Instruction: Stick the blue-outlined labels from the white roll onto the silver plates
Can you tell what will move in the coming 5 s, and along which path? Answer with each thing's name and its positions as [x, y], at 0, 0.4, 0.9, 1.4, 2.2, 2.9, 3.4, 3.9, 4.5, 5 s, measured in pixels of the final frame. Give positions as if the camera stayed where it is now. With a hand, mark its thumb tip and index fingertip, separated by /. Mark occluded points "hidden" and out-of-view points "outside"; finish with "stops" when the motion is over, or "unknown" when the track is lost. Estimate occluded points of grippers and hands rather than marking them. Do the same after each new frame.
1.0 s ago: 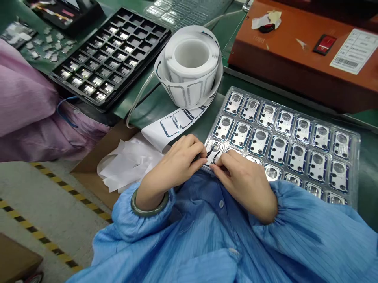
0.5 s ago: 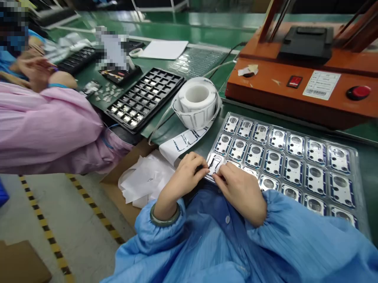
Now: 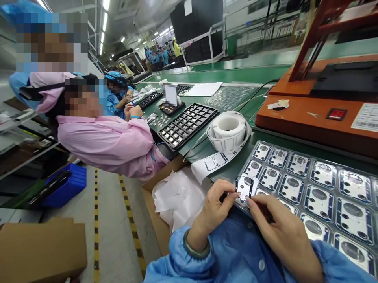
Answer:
silver plate: [245, 189] [246, 186] [248, 189] [248, 191] [251, 188] [258, 190] [259, 195] [267, 199] [271, 204] [269, 203]
blue-outlined label: [244, 189] [246, 190] [248, 193] [248, 196] [252, 194] [257, 191] [259, 196] [267, 200] [271, 205] [269, 204]
left hand: [236, 195]/[236, 195] [239, 196]/[237, 195] [240, 201]/[238, 200] [239, 206]/[237, 204] [245, 205]/[241, 202] [247, 203]/[233, 180] [251, 207]/[238, 182] [256, 213]/[251, 190] [260, 217]/[258, 195] [260, 208]/[258, 214]
right hand: [252, 204]/[251, 205] [257, 205]/[256, 200] [259, 206]/[260, 201] [264, 209]/[259, 203] [262, 204]/[259, 207] [261, 204]/[258, 208] [267, 197]/[264, 201] [274, 196]/[270, 196] [286, 197]/[278, 203] [280, 195]/[275, 201]

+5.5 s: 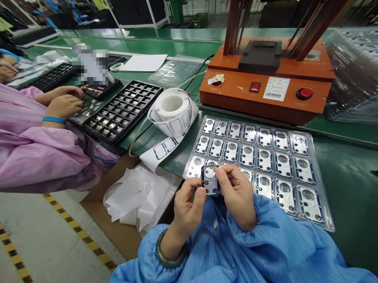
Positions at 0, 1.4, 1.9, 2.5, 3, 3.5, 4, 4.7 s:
silver plate: [210, 181] [209, 205] [212, 207] [203, 202] [203, 204] [194, 191] [192, 187] [198, 166]
blue-outlined label: [210, 182] [209, 206] [212, 209] [203, 202] [203, 204] [194, 192] [192, 188] [198, 167]
left hand: [203, 187]/[205, 190] [197, 187]/[200, 195] [201, 192]/[203, 201] [193, 194]/[196, 193] [193, 196]/[195, 203] [179, 185]/[185, 190] [174, 179]/[179, 186] [195, 158]/[191, 147]
right hand: [217, 169]/[215, 176] [207, 186]/[210, 199] [208, 192]/[212, 202] [203, 197]/[217, 207] [203, 199]/[216, 208] [206, 197]/[207, 203] [208, 197]/[209, 200] [323, 196]/[314, 201]

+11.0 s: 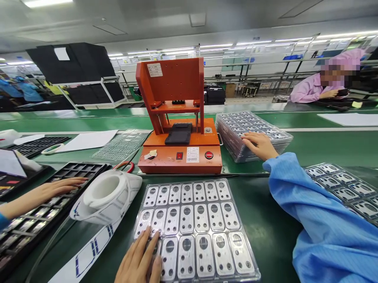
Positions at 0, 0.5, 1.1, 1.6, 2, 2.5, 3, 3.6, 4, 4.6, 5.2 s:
clear tray of unlabeled plates: [188, 224] [194, 231] [192, 237] [147, 262] stops
white label roll: [106, 197] [106, 197] [106, 197] [106, 197] [111, 199] [100, 202] [106, 199] stops
left hand: [154, 258]/[156, 233] [157, 260]/[159, 235] [110, 275]/[106, 257] outside/[95, 261] outside/[90, 272] outside outside outside outside [121, 251]/[129, 223] [127, 243]/[136, 229]
right hand: [244, 140]/[240, 138] [213, 209]/[204, 196] [213, 216]/[201, 198] [145, 220]/[136, 207] [118, 213]/[106, 201] [82, 238]/[81, 226] outside outside outside [123, 213]/[122, 211] [131, 203]/[130, 202]

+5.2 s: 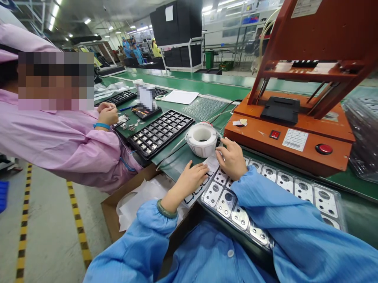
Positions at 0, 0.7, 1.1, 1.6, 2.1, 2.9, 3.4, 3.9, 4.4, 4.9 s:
left hand: [206, 176]/[212, 171] [205, 183]/[210, 172] [183, 180]/[198, 172] [188, 179]/[195, 173] [196, 172]/[198, 166] [198, 172]/[203, 170] [200, 179]/[206, 174] [203, 138]/[205, 135] [204, 129]/[208, 127] [202, 135]/[204, 129]
right hand: [218, 152]/[215, 151] [215, 134]/[214, 126] [212, 139]/[214, 137] [209, 137]/[210, 134] [211, 137]/[214, 135] [215, 137]/[213, 136] [213, 134]/[209, 134] [212, 131]/[211, 132] stops

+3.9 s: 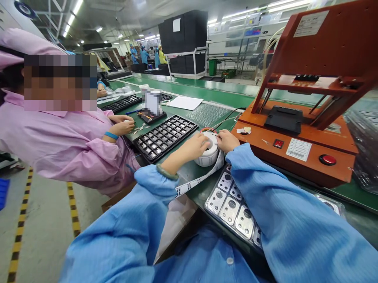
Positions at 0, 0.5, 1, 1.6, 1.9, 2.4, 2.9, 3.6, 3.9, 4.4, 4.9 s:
white backing paper scrap: hidden hidden hidden hidden hidden hidden hidden [219, 145] [221, 151] [197, 161] [147, 209]
left hand: [208, 144]/[209, 141] [209, 135]/[212, 134] [206, 141]/[208, 135] [207, 141]/[209, 135] [207, 141]/[210, 136] [207, 142]/[210, 139] [207, 142]/[211, 138] [207, 142]/[210, 138] [208, 141]/[212, 136] [202, 169]/[196, 144] [159, 199]/[150, 186]
right hand: [217, 138]/[215, 139] [220, 137]/[217, 138] [218, 139]/[217, 140] [214, 136]/[211, 135] [211, 136]/[210, 133] [209, 137]/[210, 134] [212, 139]/[214, 137] [224, 144]/[221, 145] [225, 146]/[224, 150] [204, 153]/[203, 156] [198, 216]/[192, 205]

